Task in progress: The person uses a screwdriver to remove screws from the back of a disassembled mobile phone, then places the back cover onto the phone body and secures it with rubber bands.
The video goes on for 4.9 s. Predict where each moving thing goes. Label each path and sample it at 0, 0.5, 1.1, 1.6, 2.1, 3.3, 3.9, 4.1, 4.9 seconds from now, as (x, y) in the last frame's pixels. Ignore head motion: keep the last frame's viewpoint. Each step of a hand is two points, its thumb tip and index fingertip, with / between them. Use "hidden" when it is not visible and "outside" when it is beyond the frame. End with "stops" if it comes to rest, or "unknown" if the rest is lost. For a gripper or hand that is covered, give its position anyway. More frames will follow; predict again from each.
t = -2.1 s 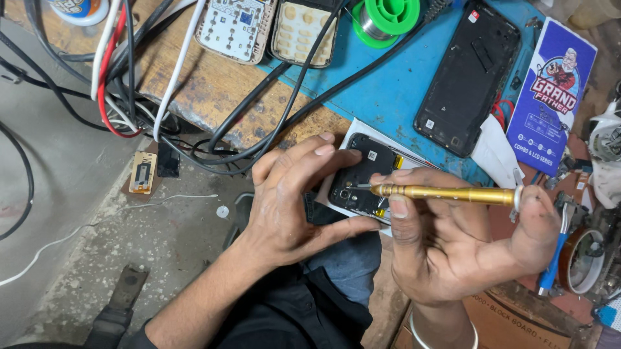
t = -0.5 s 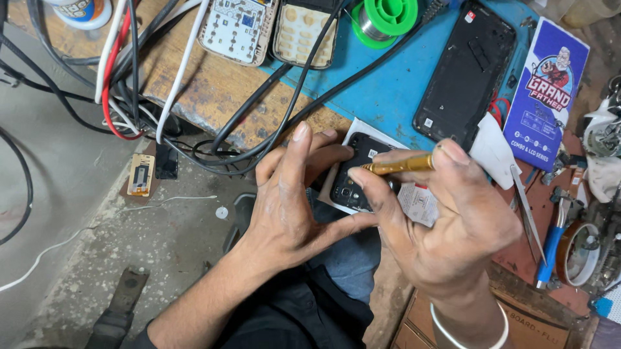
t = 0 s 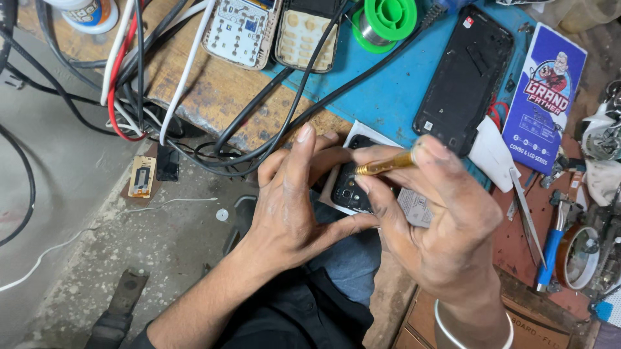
gold precision screwdriver: (388, 164) (412, 160) (583, 30) (553, 36) (455, 163) (466, 187) (451, 127) (473, 155) (437, 179)
opened smartphone with exposed battery: (396, 184) (401, 186) (413, 191) (414, 196) (405, 192) (406, 190) (401, 190) (401, 188) (393, 187)
left hand: (374, 225)/(302, 131) (375, 229)/(306, 132) (376, 230)/(312, 130) (381, 231)/(322, 131) (367, 209)/(369, 192) (369, 209)/(363, 191) (384, 235)/(361, 177) (380, 234)/(355, 167) (382, 228)/(307, 142)
right hand: (367, 180)/(434, 134) (386, 167)/(479, 115) (554, 47)/outside (538, 60)/outside (456, 177)/(525, 135) (436, 198)/(563, 179) (417, 151)/(524, 128) (438, 171)/(569, 146) (403, 187)/(502, 170)

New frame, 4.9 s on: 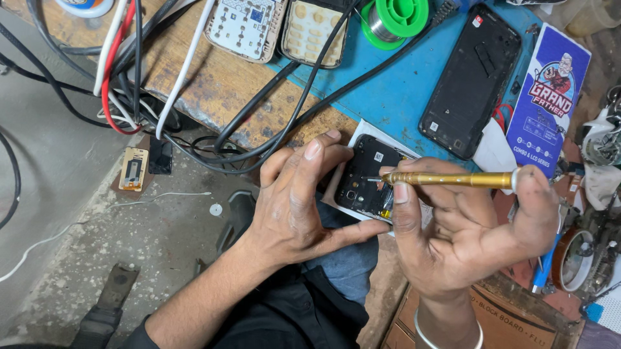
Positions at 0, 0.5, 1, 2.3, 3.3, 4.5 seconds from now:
gold precision screwdriver: (444, 178) (430, 171) (415, 177) (556, 109) (492, 189) (501, 194)
opened smartphone with exposed battery: (400, 185) (401, 185) (405, 188) (415, 190) stops
left hand: (385, 226)/(317, 137) (385, 225)/(316, 135) (390, 218)/(322, 136) (386, 229)/(329, 137) (393, 198)/(383, 179) (387, 205)/(390, 186)
right hand: (408, 185)/(513, 170) (397, 182)/(490, 144) (389, 184)/(476, 154) (540, 113)/outside (476, 203)/(584, 192) (478, 210)/(587, 203)

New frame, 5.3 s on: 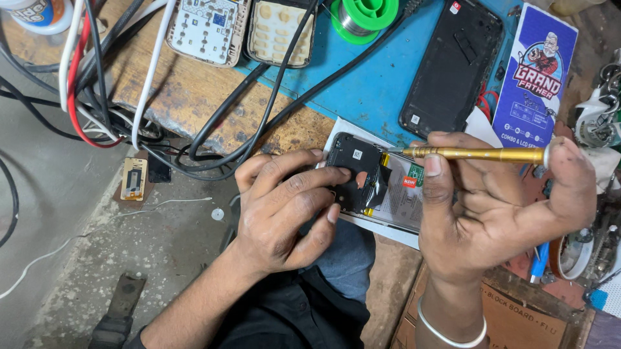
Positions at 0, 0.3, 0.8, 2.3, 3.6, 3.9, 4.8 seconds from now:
gold precision screwdriver: (471, 153) (459, 145) (444, 134) (477, 165) (432, 124) (430, 126) (410, 116)
left hand: (333, 205)/(328, 200) (335, 204)/(331, 198) (338, 202)/(334, 196) (351, 195)/(347, 183) (357, 204)/(347, 184) (358, 204)/(345, 184) (356, 222)/(349, 187)
right hand: (439, 163)/(536, 162) (422, 154)/(530, 142) (409, 154)/(502, 100) (421, 167)/(561, 143) (394, 142)/(493, 128) (393, 144)/(490, 130) (377, 140)/(460, 103)

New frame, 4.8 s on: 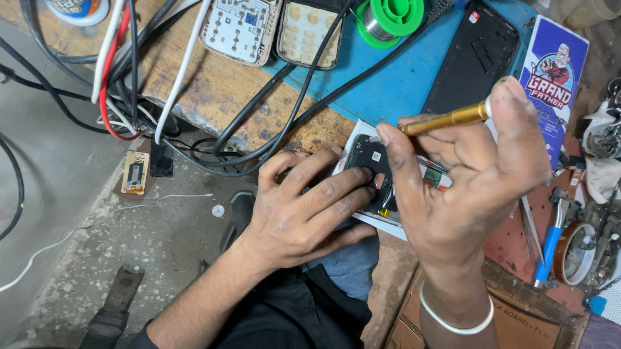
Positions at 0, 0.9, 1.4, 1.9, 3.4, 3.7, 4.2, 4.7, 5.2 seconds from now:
gold precision screwdriver: (437, 122) (427, 122) (432, 124) (532, 81) (461, 182) (465, 185) (467, 182) (495, 194) (475, 196)
left hand: (372, 224)/(368, 189) (366, 220)/(368, 191) (366, 219)/(371, 190) (366, 218)/(369, 191) (368, 202)/(366, 187) (369, 201)/(364, 190) (371, 202)/(366, 190) (380, 237)/(369, 180) (380, 239)/(370, 181)
right hand: (398, 144)/(492, 112) (390, 144)/(487, 95) (395, 143)/(500, 102) (521, 107)/(615, 91) (480, 181)/(536, 164) (481, 189)/(543, 173) (438, 196)/(548, 167) (459, 207)/(576, 206) (436, 200)/(547, 199)

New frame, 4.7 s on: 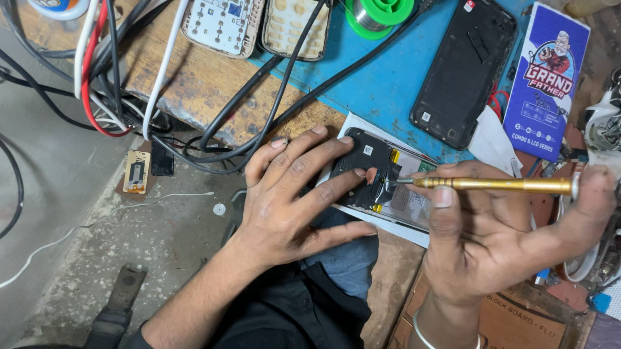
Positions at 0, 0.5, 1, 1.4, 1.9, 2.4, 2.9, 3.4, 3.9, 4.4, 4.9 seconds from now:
gold precision screwdriver: (487, 184) (466, 186) (441, 180) (447, 176) (439, 173) (446, 176) (446, 175) (525, 171) (544, 31) (585, 96) (570, 187)
left hand: (372, 231)/(360, 173) (373, 233)/(360, 174) (362, 202)/(369, 192) (361, 199)/(368, 197) (369, 201)/(369, 195) (366, 198)/(368, 195) (364, 201)/(367, 197) (363, 204)/(374, 193) (361, 202)/(376, 191) (334, 197)/(303, 177) (344, 185)/(323, 170)
right hand: (452, 198)/(569, 195) (428, 192)/(537, 188) (400, 194)/(506, 149) (406, 183)/(500, 145) (400, 184)/(502, 140) (401, 185)/(513, 153) (401, 187)/(512, 140) (470, 163)/(525, 140) (534, 66)/outside (616, 133)/(575, 113) (561, 194)/(554, 185)

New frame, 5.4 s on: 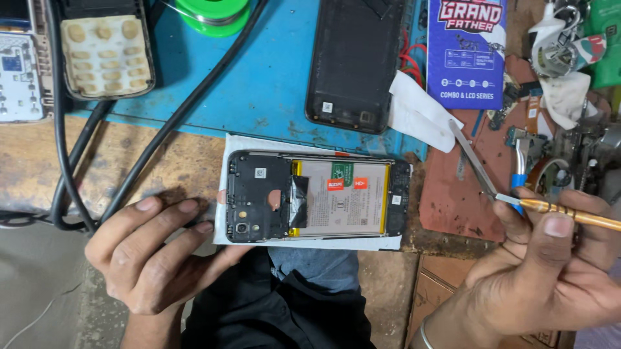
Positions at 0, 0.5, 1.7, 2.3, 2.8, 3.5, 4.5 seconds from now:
gold precision screwdriver: (577, 216) (597, 249) (449, 202) stops
opened smartphone with exposed battery: (318, 197) (318, 197) (307, 199) (310, 210) (333, 202) (317, 194) (318, 190)
left hand: (243, 226)/(203, 231) (244, 223)/(202, 228) (277, 242)/(188, 201) (279, 237)/(185, 181) (281, 236)/(202, 180) (302, 240)/(235, 213) (302, 241)/(299, 209)
right hand: (554, 220)/(580, 216) (602, 254)/outside (307, 257)/(332, 184) (317, 264)/(346, 195) (364, 239)/(371, 199) (340, 216)/(328, 199) unknown

